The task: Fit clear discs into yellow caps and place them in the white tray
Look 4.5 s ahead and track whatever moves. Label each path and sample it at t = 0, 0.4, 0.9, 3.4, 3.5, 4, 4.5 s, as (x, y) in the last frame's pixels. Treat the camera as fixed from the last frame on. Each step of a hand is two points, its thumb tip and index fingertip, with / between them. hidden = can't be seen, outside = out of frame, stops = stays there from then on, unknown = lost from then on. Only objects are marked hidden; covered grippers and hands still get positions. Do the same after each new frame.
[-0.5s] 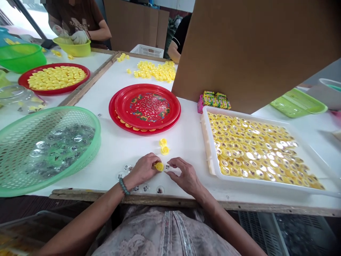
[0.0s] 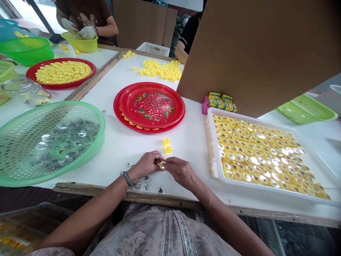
clear printed disc: (161, 190) (161, 190) (161, 190) (161, 190) (161, 190) (165, 190) (169, 189)
left hand: (165, 167)/(165, 164) (161, 166)/(165, 164) (163, 163)/(162, 161) (163, 161)/(158, 160) (164, 160)/(159, 160) (152, 167)/(152, 167) (162, 178)/(164, 177)
right hand: (168, 168)/(162, 168) (166, 169)/(163, 170) (164, 167)/(162, 169) (279, 159)/(278, 152) (249, 160)/(245, 153) (164, 194)/(161, 195) (173, 192)/(170, 188)

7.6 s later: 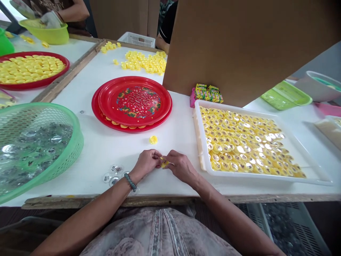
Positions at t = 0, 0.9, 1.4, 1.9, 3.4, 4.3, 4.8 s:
yellow cap: (164, 164) (169, 166) (262, 152) hidden hidden hidden hidden
clear printed disc: (165, 163) (170, 166) (264, 152) hidden hidden hidden hidden
clear printed disc: hidden hidden hidden hidden (156, 156) (161, 154) (161, 147)
left hand: (165, 160)/(163, 157) (171, 164)/(165, 160) unknown
right hand: (167, 164)/(160, 162) (169, 170)/(169, 167) (262, 151)/(264, 149) (251, 153)/(251, 144) (159, 161)/(159, 162) (164, 161)/(161, 157) (178, 152)/(174, 150)

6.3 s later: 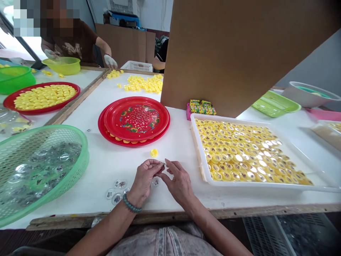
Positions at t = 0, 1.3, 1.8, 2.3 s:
yellow cap: (154, 153) (165, 170) stops
left hand: (164, 164)/(161, 163) (162, 172)/(170, 158) (165, 168)/(168, 160) (169, 165)/(166, 164)
right hand: (162, 173)/(164, 160) (171, 171)/(163, 167) (171, 172)/(165, 171) (168, 176)/(164, 174)

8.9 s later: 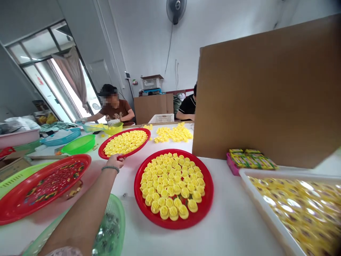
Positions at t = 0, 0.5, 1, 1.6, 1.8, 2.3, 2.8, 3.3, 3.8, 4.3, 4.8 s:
red plate of yellow caps: (125, 143) (157, 168) (173, 192) (172, 185) stops
left hand: (120, 150)/(123, 151) (146, 202)/(138, 196) (166, 236)/(158, 228) (160, 218)/(155, 211) (160, 213)/(155, 208) (165, 217)/(159, 207) (181, 219)/(177, 211) (185, 217)/(182, 197) (188, 217)/(189, 208) (188, 216)/(189, 209) (186, 214)/(185, 206)

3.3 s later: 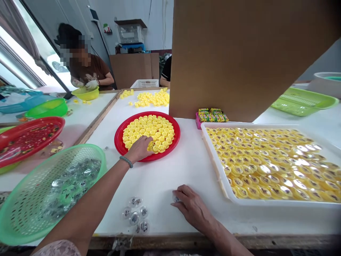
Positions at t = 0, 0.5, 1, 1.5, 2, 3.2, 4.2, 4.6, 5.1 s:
clear printed disc: (176, 199) (177, 199) (177, 199) (177, 198) (177, 198) (192, 192) (184, 200) (181, 206) (185, 190)
left hand: (154, 152)/(154, 141) (157, 152)/(158, 148) (157, 152)/(157, 148) (155, 151)/(155, 146) (155, 146)/(154, 142) (178, 198)/(180, 192) (186, 206)/(184, 201) (181, 206)/(179, 201) (160, 187)/(160, 173)
right hand: (175, 203)/(173, 196) (178, 202)/(177, 199) (178, 202)/(177, 200) (178, 201)/(177, 199) (177, 202)/(177, 200) (194, 192)/(191, 190) (187, 201)/(186, 198) (180, 213)/(179, 202) (181, 197)/(180, 187)

